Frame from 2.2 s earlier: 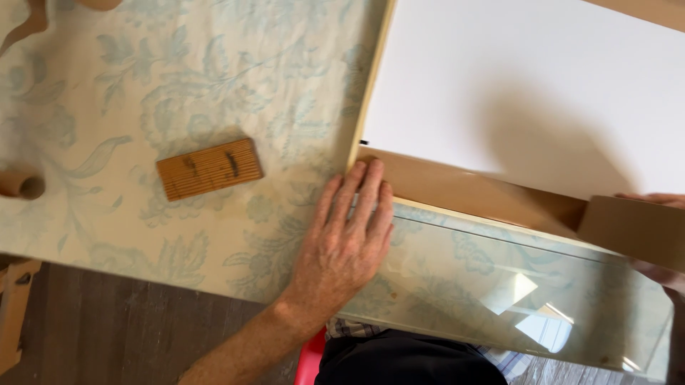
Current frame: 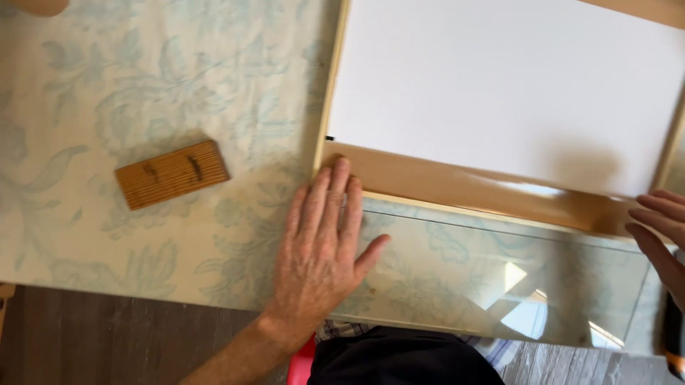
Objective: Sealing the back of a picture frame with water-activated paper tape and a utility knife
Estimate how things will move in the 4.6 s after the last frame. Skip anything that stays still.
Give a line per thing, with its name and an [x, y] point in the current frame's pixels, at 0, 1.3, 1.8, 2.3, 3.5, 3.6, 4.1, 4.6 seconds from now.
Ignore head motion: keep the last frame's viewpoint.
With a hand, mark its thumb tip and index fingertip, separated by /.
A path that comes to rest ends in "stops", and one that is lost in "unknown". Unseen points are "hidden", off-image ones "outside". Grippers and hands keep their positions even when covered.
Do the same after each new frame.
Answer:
strip of brown paper tape: [482, 191] [487, 200] [486, 202] [489, 204] [460, 196] [466, 196] [482, 189] [542, 318]
left hand: [393, 237]/[356, 176] [386, 238]/[360, 186] [384, 240]/[357, 188] [387, 239]/[359, 187] [357, 190]/[339, 176] [354, 176]/[329, 171] [649, 233]/[646, 199] [662, 268]/[657, 241]
right hand: [635, 230]/[637, 212] [660, 245]/[661, 240] [659, 243]/[667, 236] [666, 234]/[674, 225] [650, 247]/[668, 225] [659, 246]/[679, 226] outside outside

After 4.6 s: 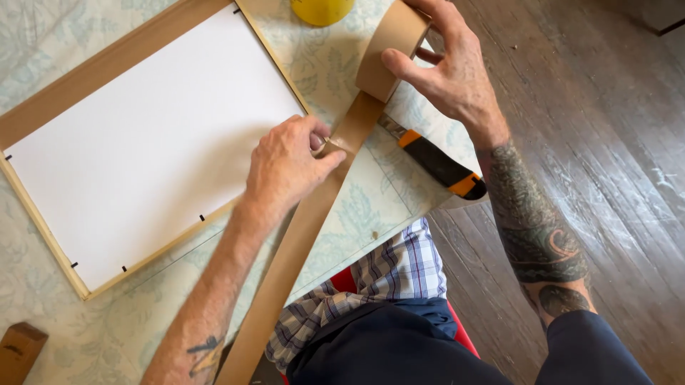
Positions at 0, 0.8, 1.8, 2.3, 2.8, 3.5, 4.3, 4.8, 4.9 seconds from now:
roll of brown paper tape: [392, 50] [386, 56] [381, 62] stops
strip of brown paper tape: [291, 257] [319, 247] [400, 213] [401, 198] [385, 196] [387, 195] [386, 210] [398, 219] [396, 220]
left hand: [340, 154]/[326, 139] [355, 182]/[343, 147] [399, 193]/[396, 168] [396, 109]/[372, 85] [379, 75]/[369, 62] [381, 69]/[378, 64] [377, 92]/[375, 87] [381, 110]/[376, 108] [363, 105]/[360, 106]
right hand: [387, 51]/outside [387, 44]/[388, 10] [431, 84]/[417, 60] [409, 100]/[404, 82] [403, 65]/[403, 69] [412, 66]/[402, 64] [426, 87]/[422, 73] [397, 105]/[398, 108] [401, 105]/[400, 109]

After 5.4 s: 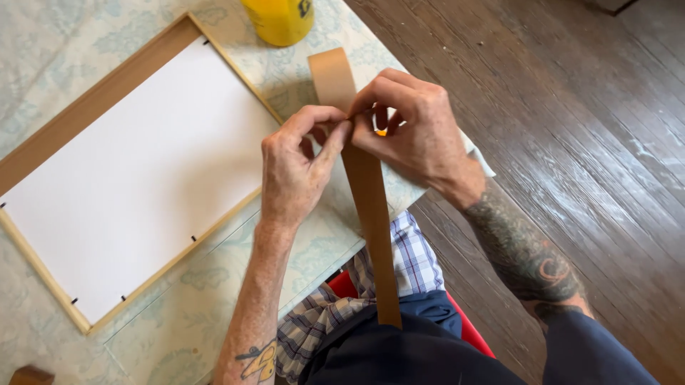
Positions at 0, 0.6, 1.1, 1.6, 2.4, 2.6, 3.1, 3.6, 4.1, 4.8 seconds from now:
strip of brown paper tape: [375, 219] [368, 209] [372, 212] [367, 204] [373, 200] [371, 201] [372, 203] [362, 204] [369, 211] [361, 219]
black and orange utility knife: [382, 133] [405, 154] [460, 164] [467, 147] [444, 113] [434, 106] [427, 84] [441, 73] [441, 82] [437, 82]
left hand: [352, 130]/[349, 126] [330, 142]/[322, 127] [336, 127]/[336, 105] [339, 122]/[338, 95] [350, 125]/[351, 115] [354, 126]/[353, 114] [363, 129]/[358, 121] [364, 130]/[359, 120] [370, 135]/[368, 124] [373, 139]/[371, 132]
right hand: [360, 119]/[355, 120] [412, 176]/[414, 146] [475, 156]/[449, 128] [483, 147]/[459, 122] [438, 117]/[425, 100] [428, 108]/[413, 93] [415, 89]/[400, 70] [426, 89]/[416, 62] [427, 90]/[414, 71] [423, 87]/[406, 75]

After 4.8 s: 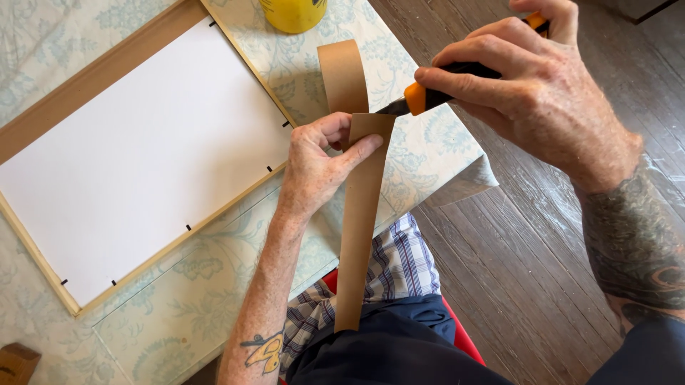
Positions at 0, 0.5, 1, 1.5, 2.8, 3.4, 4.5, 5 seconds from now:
strip of brown paper tape: [359, 220] [355, 225] [378, 232] [388, 227] [405, 178] [395, 183] [366, 218] [365, 219]
black and orange utility knife: [452, 83] [458, 81] [500, 53] [468, 133] [425, 129] [450, 158] [447, 131] [431, 113]
left hand: [378, 139]/[377, 130] [381, 140]/[358, 150] [377, 149]/[375, 133] [376, 150]/[369, 133] [376, 150]/[361, 125] [375, 136]/[368, 110] [364, 162]/[364, 145] [367, 158]/[368, 151]
right hand: [436, 88]/[418, 73] [440, 84]/[422, 72] [482, 78]/[481, 34] [469, 143]/[454, 119] [418, 149]/[425, 111] [402, 176]/[422, 148] [435, 155]/[411, 119] [413, 134]/[398, 108]

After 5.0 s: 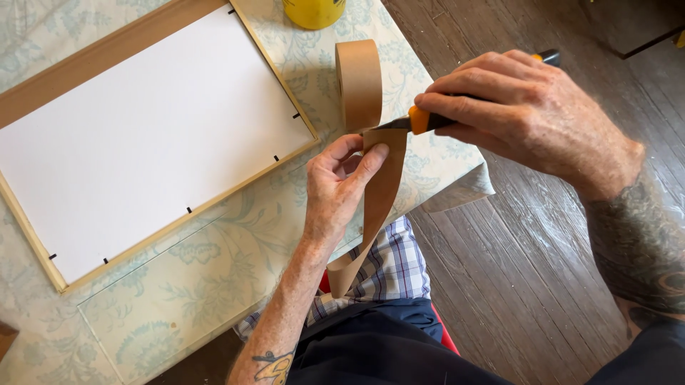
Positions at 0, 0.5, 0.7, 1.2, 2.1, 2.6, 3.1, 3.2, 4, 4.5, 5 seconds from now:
roll of brown paper tape: [359, 83] [359, 83] [359, 83] [359, 83] [369, 61] stops
strip of brown paper tape: [376, 210] [375, 204] [368, 191] [347, 163] [316, 236] [317, 229] [341, 249] [345, 259] [284, 208] [218, 219] [265, 288]
black and orange utility knife: [449, 110] [506, 79] [445, 143] [411, 154] stops
left hand: [383, 150]/[383, 143] [381, 146]/[381, 138] [368, 127]/[365, 119] [340, 70]/[331, 46] [309, 166]/[308, 167] [302, 152]/[274, 129] [282, 145]/[292, 124] [291, 153]/[301, 137] [114, 186]/[113, 178] outside [173, 340]/[173, 353]
right hand: [434, 127]/[422, 100] [481, 101]/[488, 56] [433, 152]/[441, 124] [408, 98]/[388, 56] [372, 54]/[402, 41] [360, 47]/[394, 43] [310, 202]/[290, 157] [304, 217]/[294, 176] [406, 289]/[421, 264] [416, 161]/[417, 158] [219, 270]/[198, 252]

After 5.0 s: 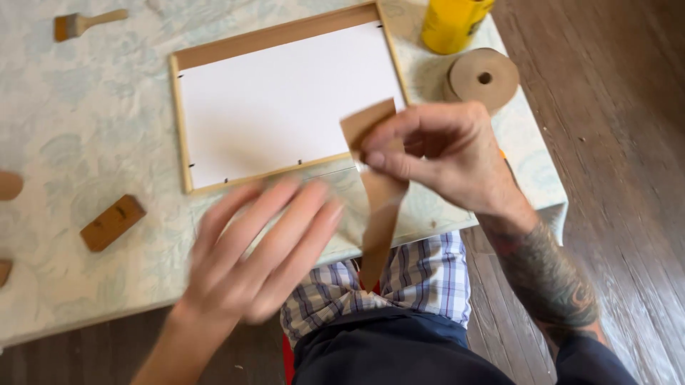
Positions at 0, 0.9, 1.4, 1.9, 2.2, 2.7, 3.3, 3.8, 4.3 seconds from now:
strip of brown paper tape: [383, 203] [358, 186] [331, 202] [343, 195] stops
yellow plastic cup: [453, 24] [453, 24] [453, 24] [453, 24] outside [464, 19] [459, 14] [449, 4] [447, 10]
dark-bristled brush: hidden hidden hidden hidden hidden [463, 7] [474, 1] outside outside
left hand: [322, 206]/[333, 203] [214, 141]/[212, 139] [178, 228]/[182, 226] [397, 94]/[358, 25] [481, 25]/outside [468, 50]/outside [467, 30]/outside [455, 33]/outside [450, 44]/outside
right hand: [378, 161]/[371, 143] [493, 230]/[490, 197] [439, 186]/[427, 171] [506, 21]/[514, 21] outside outside outside unknown

